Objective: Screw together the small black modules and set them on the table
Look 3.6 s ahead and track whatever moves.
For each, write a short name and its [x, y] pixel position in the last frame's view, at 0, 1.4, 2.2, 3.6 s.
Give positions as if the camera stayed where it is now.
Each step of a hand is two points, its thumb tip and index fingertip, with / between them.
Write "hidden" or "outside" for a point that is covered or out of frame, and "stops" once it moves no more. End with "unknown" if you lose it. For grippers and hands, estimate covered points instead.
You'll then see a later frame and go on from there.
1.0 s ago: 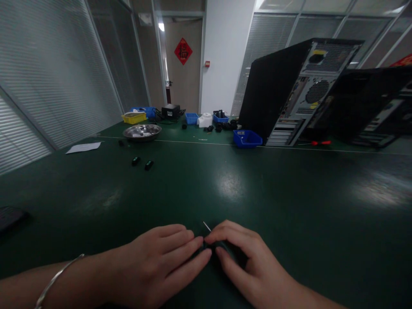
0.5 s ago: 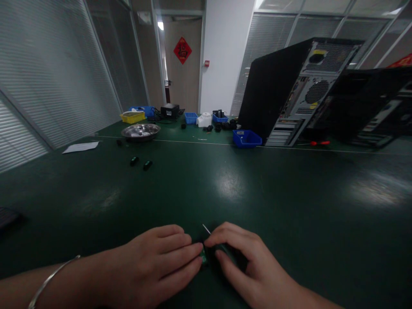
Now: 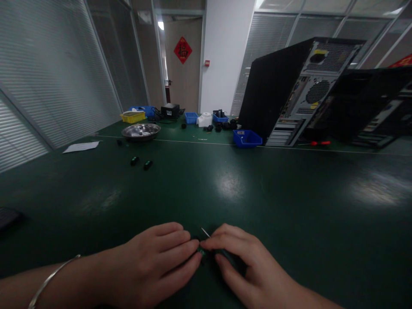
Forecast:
green-handled screwdriver: [220, 249] [219, 244] [219, 246] [221, 235]
small black module with green board: [202, 252] [166, 181] [163, 166] [163, 166]
small black module with green board: [135, 160] [135, 160] [135, 160] [186, 240]
left hand: [188, 273]/[203, 264] [162, 185]/[169, 182] [160, 177]/[162, 163] [183, 248]/[193, 242]
right hand: [220, 258]/[198, 251] [222, 253]/[202, 235] [221, 257]/[202, 242] [225, 245]/[207, 230]

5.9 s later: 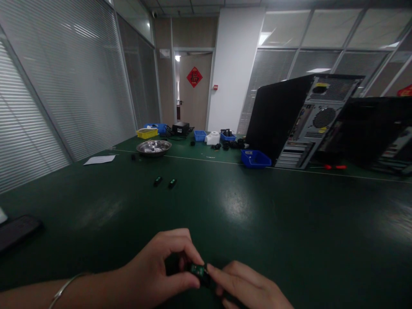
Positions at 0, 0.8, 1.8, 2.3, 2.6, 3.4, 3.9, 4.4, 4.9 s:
green-handled screwdriver: hidden hidden hidden hidden hidden outside outside outside [244, 284]
small black module with green board: [200, 273] [194, 279] [202, 273] [201, 277] [203, 280] [196, 267] [197, 273] [201, 278] [198, 298]
left hand: [198, 284]/[199, 272] [185, 274]/[220, 279] [193, 279]/[205, 275] [198, 285]/[207, 282] [200, 289]/[207, 284] [196, 273]/[209, 263] [197, 279]/[214, 272] [198, 286]/[209, 272] [186, 300]/[216, 303]

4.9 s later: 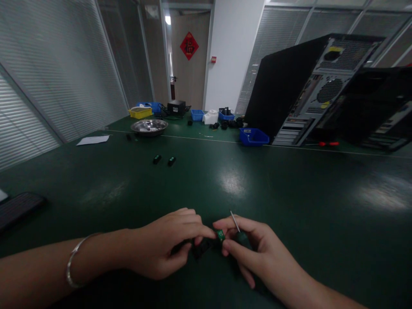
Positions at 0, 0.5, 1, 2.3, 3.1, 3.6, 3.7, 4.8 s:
green-handled screwdriver: [241, 237] [245, 239] [240, 242] [230, 255] [237, 244] stops
small black module with green board: [202, 248] [207, 257] [210, 257] [209, 257] [213, 262] [214, 261] [213, 264] [211, 267]
left hand: [191, 251]/[217, 252] [199, 260]/[211, 253] [202, 260]/[207, 251] [205, 257]/[207, 250] [205, 269]/[211, 264] [200, 267]/[213, 267] [200, 267]/[215, 265] [202, 268]/[211, 268]
right hand: [216, 240]/[211, 230] [218, 240]/[215, 241] [210, 254]/[208, 241] [211, 268]/[212, 269] [217, 246]/[209, 232] [222, 242]/[215, 243] [224, 243]/[216, 244] [225, 243]/[215, 241]

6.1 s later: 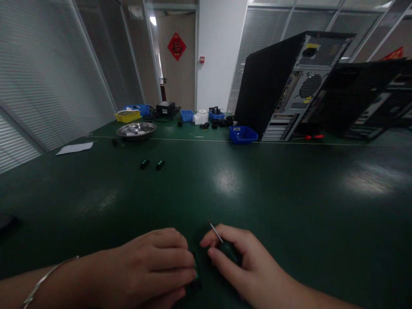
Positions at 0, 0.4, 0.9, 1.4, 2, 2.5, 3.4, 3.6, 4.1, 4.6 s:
small black module with green board: [195, 273] [197, 274] [195, 274] [195, 275] [199, 271] [198, 272] [174, 200] [172, 191] [168, 189] [126, 164]
left hand: [183, 282]/[203, 286] [178, 284]/[204, 287] [175, 286]/[201, 290] [174, 281]/[201, 287] [178, 283]/[206, 283] [184, 284]/[211, 287] [173, 212]/[174, 216] [167, 201]/[173, 201] [166, 192]/[175, 185] [126, 161]/[124, 160]

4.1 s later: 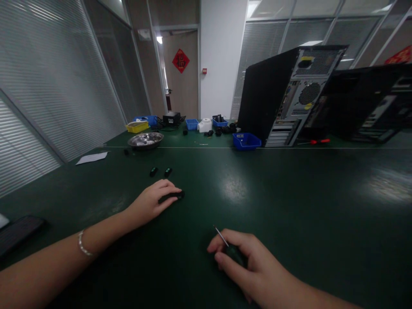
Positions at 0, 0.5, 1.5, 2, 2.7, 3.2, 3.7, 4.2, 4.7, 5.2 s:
green-handled screwdriver: [231, 250] [231, 250] [231, 251] [239, 232] [225, 234] [223, 241] [223, 242] [225, 234] [225, 233] [223, 239]
small black module with green board: [177, 195] [137, 172] stops
small black module with green board: [153, 172] [153, 172] [149, 174] [201, 240] [198, 234] [199, 237] [200, 238] [198, 238] [197, 232] [195, 243]
left hand: [174, 197]/[182, 191] [137, 169]/[136, 168] [154, 178]/[155, 175] [189, 242]/[204, 243] [182, 236]/[196, 239] [183, 236]/[196, 241] [185, 239]/[199, 244] [184, 240]/[193, 245] [181, 239]/[206, 243] [186, 243]/[196, 240]
right hand: [213, 257]/[208, 256] [214, 254]/[207, 255] [215, 257]/[207, 254] [229, 237]/[220, 216] [225, 240]/[212, 235] [226, 246]/[211, 244] [225, 247]/[209, 242] [224, 238]/[211, 234] [224, 237]/[212, 233] [226, 243]/[211, 241]

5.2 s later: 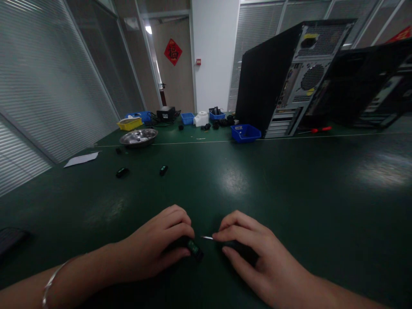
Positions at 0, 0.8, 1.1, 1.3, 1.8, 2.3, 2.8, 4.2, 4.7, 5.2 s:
green-handled screwdriver: [225, 243] [224, 248] [224, 244] [224, 241] [225, 241] [227, 247] [225, 250] [217, 256] [224, 248] [225, 253]
left hand: [184, 249]/[195, 245] [188, 256]/[191, 249] [190, 278]/[184, 258] [181, 255]/[188, 259] [182, 248]/[198, 247] [185, 252]/[192, 245] [191, 259]/[194, 249] [186, 259]/[193, 256] [185, 254]/[192, 252] [184, 250]/[191, 250]
right hand: [229, 248]/[212, 247] [229, 255]/[210, 254] [228, 250]/[212, 248] [227, 245]/[213, 244] [227, 245]/[212, 244] [230, 252]/[215, 253] [230, 257]/[214, 258] [225, 260]/[206, 259] [229, 253]/[211, 254] [231, 259]/[215, 260]

